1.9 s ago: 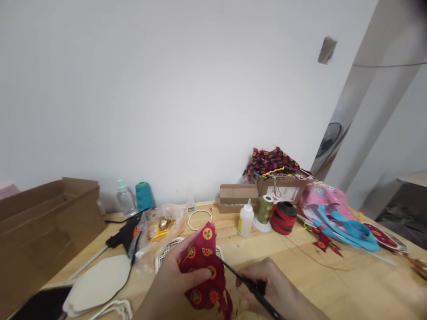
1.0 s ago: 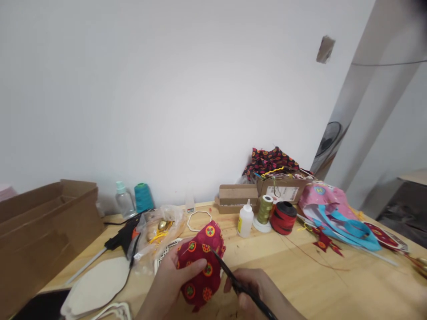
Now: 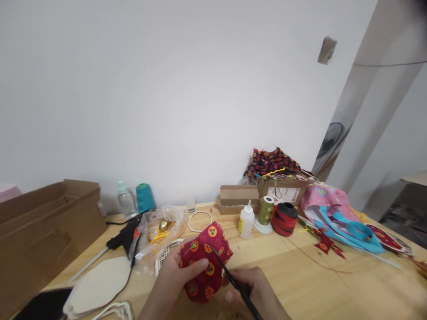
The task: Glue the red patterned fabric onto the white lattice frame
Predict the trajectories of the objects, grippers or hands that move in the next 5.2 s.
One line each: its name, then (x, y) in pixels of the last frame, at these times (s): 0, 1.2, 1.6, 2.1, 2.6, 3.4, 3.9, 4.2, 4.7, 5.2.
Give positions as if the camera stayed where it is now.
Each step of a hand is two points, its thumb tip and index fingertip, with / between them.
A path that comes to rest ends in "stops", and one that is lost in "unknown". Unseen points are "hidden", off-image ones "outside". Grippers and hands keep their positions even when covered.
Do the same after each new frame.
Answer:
red patterned fabric piece: (204, 264) (203, 265) (203, 267) (202, 268) (203, 269) (202, 275) (201, 276) (202, 278) stops
black scissors: (234, 282) (233, 284) (238, 283) (237, 286) (236, 286) (242, 287) (245, 288) (244, 288) (242, 293) (246, 294)
left hand: (208, 258)/(200, 240) (206, 260)/(200, 244) (206, 263)/(200, 242) (208, 263)/(202, 242) (206, 265)/(201, 242) (209, 272)/(202, 246) (208, 274)/(202, 245) (208, 274)/(202, 245) (208, 274)/(201, 245) (208, 278)/(202, 246)
right hand: (224, 297)/(222, 297) (239, 307)/(219, 299) (227, 313)/(226, 290) (230, 310)/(229, 314) (231, 313)/(223, 309) (248, 313)/(236, 305) (243, 319)/(238, 302) (243, 319)/(240, 302) outside/(232, 315) outside/(240, 315)

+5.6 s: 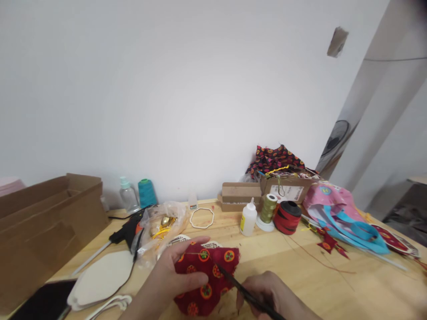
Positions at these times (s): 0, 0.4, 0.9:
left hand: (209, 277)/(206, 240) (209, 279)/(207, 240) (209, 286)/(210, 243)
right hand: outside (251, 315)/(239, 314) outside/(248, 307)

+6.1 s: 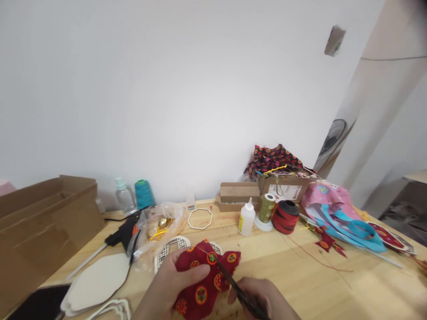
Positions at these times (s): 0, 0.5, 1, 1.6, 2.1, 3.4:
red patterned fabric piece: (200, 279) (203, 280) (202, 287) (202, 291) stops
left hand: (212, 266)/(208, 256) (214, 266)/(208, 257) (219, 276)/(213, 268) (221, 283)/(215, 271) (221, 287)/(214, 274) (221, 293)/(214, 275)

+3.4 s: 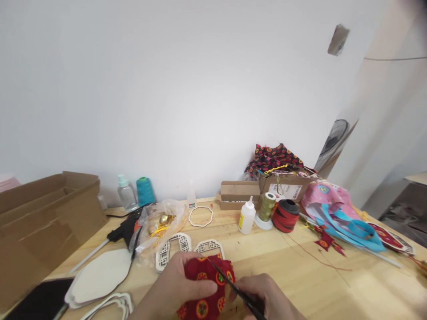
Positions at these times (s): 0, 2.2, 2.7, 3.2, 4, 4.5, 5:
red patterned fabric piece: (203, 288) (207, 292) (210, 292) (210, 290) (211, 292) (210, 294) (207, 284)
black scissors: (242, 294) (245, 291) (245, 291) (247, 290) (246, 292) (249, 291) (269, 256)
left hand: (222, 288)/(214, 271) (219, 290)/(221, 282) (225, 290)/(226, 289) (224, 288)/(224, 287) (225, 295)/(222, 294) (223, 301)/(223, 302) (219, 276)/(220, 268)
right hand: outside/(227, 316) outside/(239, 288) outside/(234, 287) outside/(237, 288) outside/(244, 302) outside/(244, 291) (276, 265)/(268, 258)

